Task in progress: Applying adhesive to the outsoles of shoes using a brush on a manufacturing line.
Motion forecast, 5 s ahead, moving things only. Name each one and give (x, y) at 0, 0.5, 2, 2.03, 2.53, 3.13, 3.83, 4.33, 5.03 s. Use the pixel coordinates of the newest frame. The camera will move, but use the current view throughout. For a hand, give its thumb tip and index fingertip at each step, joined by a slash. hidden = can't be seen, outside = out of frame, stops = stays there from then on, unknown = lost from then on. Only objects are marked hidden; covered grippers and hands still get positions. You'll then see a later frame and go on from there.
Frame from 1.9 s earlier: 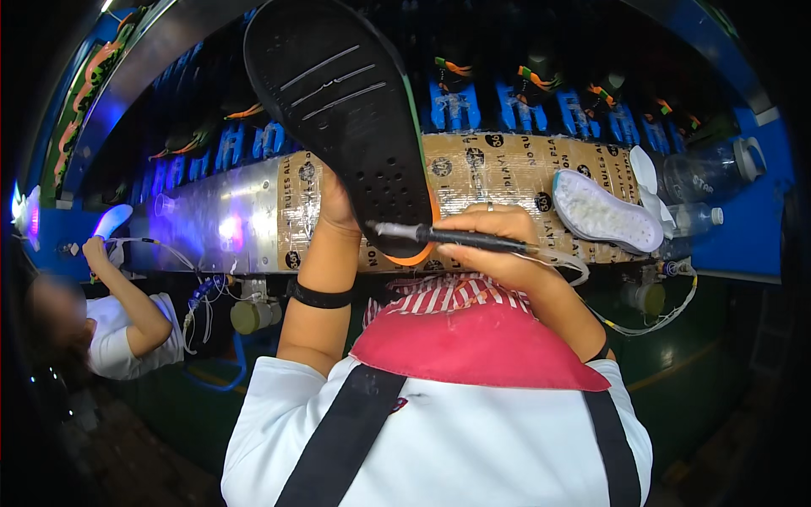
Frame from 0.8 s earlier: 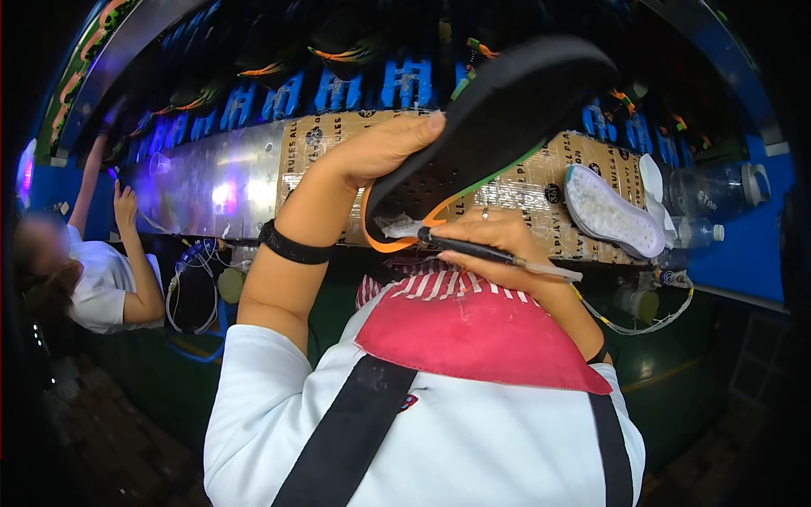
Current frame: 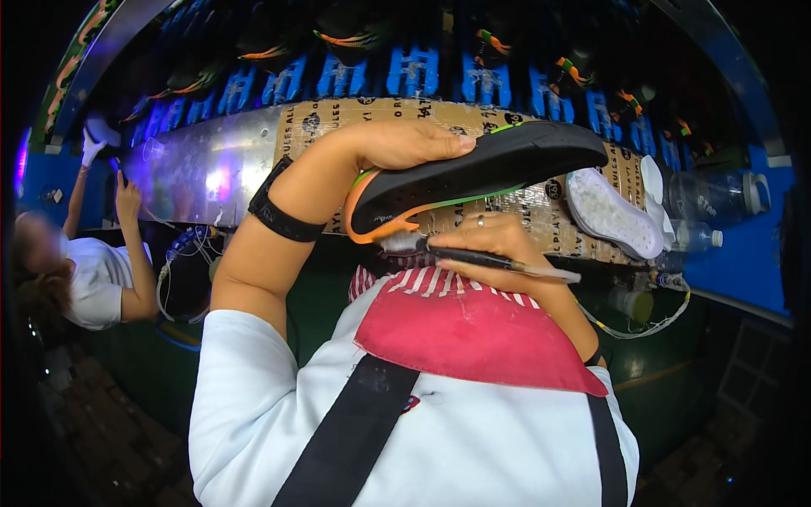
black sole with orange and green trim: (475, 171) (434, 102) (435, 160) (434, 159) (437, 158) (437, 152) (402, 128) (383, 115) (372, 99)
black-handled glue brush with feed tube: (454, 253) (475, 236) (479, 137) (483, 133) (506, 126) (459, 149) (460, 166) (450, 174) (426, 235)
left hand: (477, 143)/(469, 168) (396, 85)/(429, 94) (385, 166)/(447, 164) (382, 166)/(443, 161) (384, 164)/(445, 163) (371, 163)/(431, 145) (343, 150)/(404, 135) (320, 147)/(379, 123) (324, 126)/(385, 104)
right hand: (446, 266)/(436, 243) (469, 252)/(461, 228) (469, 133)/(477, 112) (469, 135)/(478, 113) (489, 129)/(502, 110) (453, 150)/(463, 129) (447, 170)/(460, 151) (435, 187)/(445, 161) (415, 253)/(408, 228)

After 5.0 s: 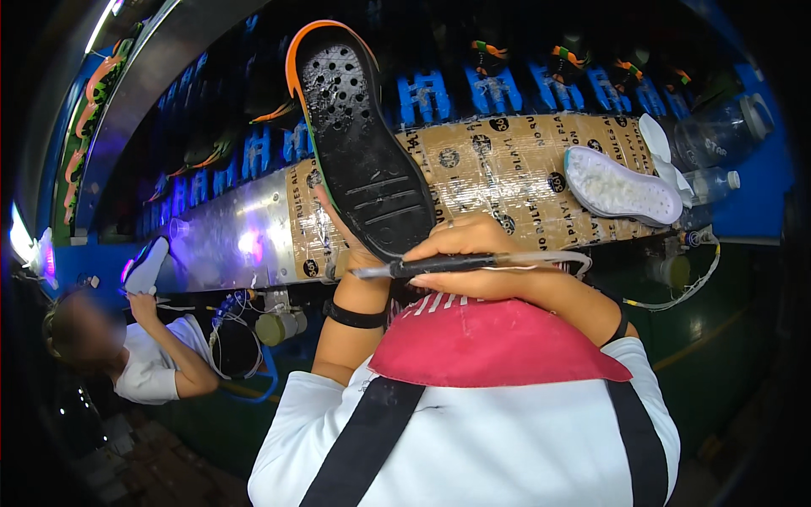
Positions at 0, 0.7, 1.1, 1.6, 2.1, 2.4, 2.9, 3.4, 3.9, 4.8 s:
black sole with orange and green trim: (359, 146) (361, 139) (381, 145) (435, 147) (451, 198) (444, 209) (424, 210) (415, 198) (419, 197) (397, 185)
black-handled glue brush with feed tube: (428, 265) (440, 264) (442, 254) (438, 267) (452, 275) (442, 268) (462, 265) (452, 255) (452, 273) (500, 165)
left hand: (323, 182)/(373, 147) (303, 174)/(349, 135) (312, 162)/(364, 132) (354, 149)/(403, 135) (414, 152)/(437, 176) (427, 159)/(443, 179) (416, 160)/(426, 177) (389, 152)/(410, 168) (396, 154)/(414, 176) (344, 211)/(407, 191)
right hand: (422, 283)/(411, 262) (431, 280)/(417, 260) (435, 266)/(427, 244) (433, 282)/(421, 261) (447, 283)/(434, 267) (447, 275)/(432, 262) (458, 275)/(446, 261) (453, 258)/(442, 243) (447, 288)/(433, 269) (495, 177)/(493, 156)

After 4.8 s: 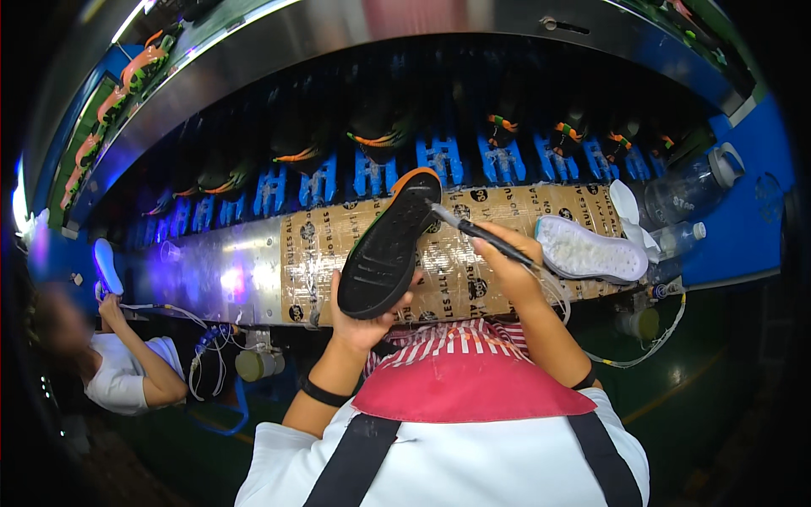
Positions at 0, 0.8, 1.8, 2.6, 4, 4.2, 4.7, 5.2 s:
black sole with orange and green trim: (390, 245) outside outside outside hidden hidden hidden hidden
black sole with orange and green trim: hidden (149, 51) (165, 51) (171, 115) (422, 228) (415, 223) (386, 210) (362, 201)
black-handled glue brush with feed tube: (479, 233) (516, 247) (509, 255) (518, 263) (461, 262) (438, 306) (453, 272) (434, 310)
left hand: (339, 262)/(396, 250) outside (166, 58)/(146, 57) (134, 167)/(161, 131) (393, 240)/(448, 241) (395, 232)/(440, 231) (361, 229)/(421, 215) (331, 213)/(399, 198)
right hand: (474, 244)/(474, 225) (510, 252)/(509, 236) (504, 260)/(504, 247) (511, 266)/(515, 248) (457, 271)/(461, 248) (435, 297)/(436, 279) (445, 289)/(448, 267) (427, 322)/(420, 303)

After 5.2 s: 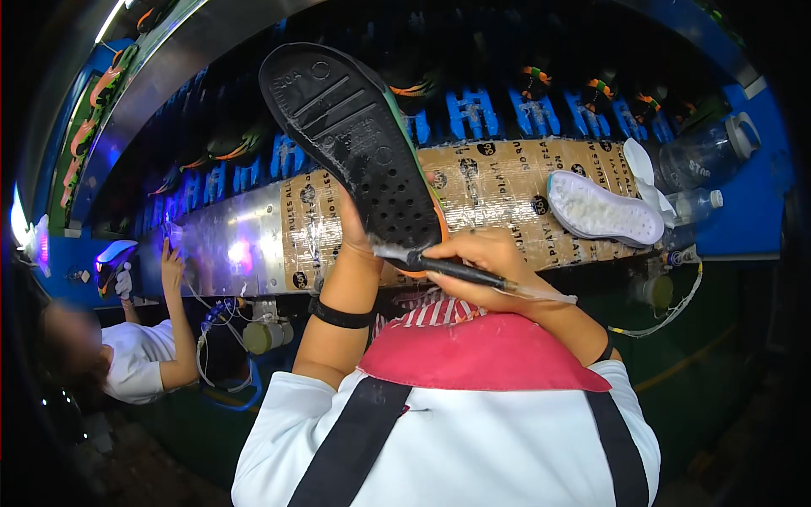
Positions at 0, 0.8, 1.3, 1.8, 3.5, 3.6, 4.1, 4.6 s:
black sole with orange and green trim: (365, 155) (380, 145) (453, 175) (456, 206) (410, 214) (417, 211) hidden hidden
black-handled glue brush with feed tube: (444, 266) (444, 268) (442, 292) (439, 284) (479, 173) (484, 162) (458, 163) (425, 198)
left hand: (332, 169)/(403, 149) (329, 161)/(387, 147) (399, 166)/(427, 181) (432, 193)/(442, 209) (362, 226)/(431, 215) (368, 227)/(440, 217) unknown
right hand: (436, 279)/(429, 258) (440, 285)/(429, 261) (442, 303)/(427, 288) (437, 295)/(424, 277) (463, 172)/(462, 165) (464, 159)/(466, 151) (440, 169)/(448, 154) (422, 195)/(424, 174)

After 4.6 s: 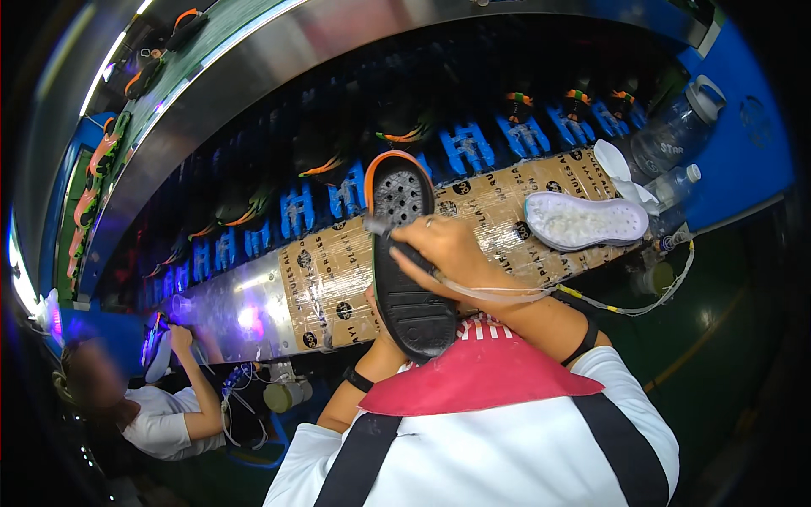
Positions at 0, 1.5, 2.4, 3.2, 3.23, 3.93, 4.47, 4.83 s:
black sole with orange and green trim: hidden (353, 228) (362, 228) (418, 264) (419, 266) (404, 272) (413, 275) (403, 268)
black-handled glue brush with feed tube: (405, 248) (407, 291) (423, 338) (416, 320) (414, 321) (428, 317) (441, 261) (443, 253)
right hand: (403, 246)/(401, 227) (401, 310)/(396, 289) (423, 347)/(407, 334) (417, 332)/(404, 322) (415, 328)/(403, 318) (429, 329)/(417, 319) (439, 267)/(436, 258) (434, 264)/(432, 246)

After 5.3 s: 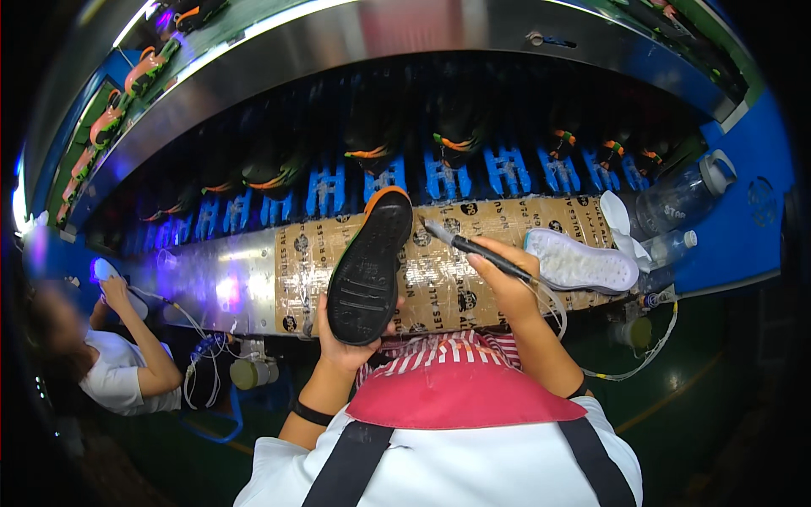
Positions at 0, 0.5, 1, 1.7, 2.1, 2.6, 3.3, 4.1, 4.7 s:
black sole with orange and green trim: (371, 266) (323, 32) outside outside outside outside hidden hidden hidden
black sole with orange and green trim: (148, 67) (148, 67) (148, 67) (149, 68) (123, 128) (180, 148) (415, 243) (370, 229) (339, 218)
black-handled glue brush with feed tube: (479, 251) (496, 256) (505, 259) (497, 262) (496, 264) (497, 275) (437, 252) (415, 333) (422, 330)
left hand: (321, 286)/(378, 274) (226, 65)/(337, 18) outside (145, 75)/(139, 71) (68, 202)/(62, 191) (171, 170)/(210, 121) (386, 259)/(430, 250) (349, 251)/(412, 240) (308, 243)/(386, 223)
right hand: (470, 258)/(470, 240) (488, 263)/(489, 246) (500, 266)/(499, 251) (495, 267)/(495, 255) (492, 269)/(491, 256) (492, 279)/(489, 269) (431, 261)/(436, 242) (410, 333)/(406, 316) (417, 344)/(409, 326)

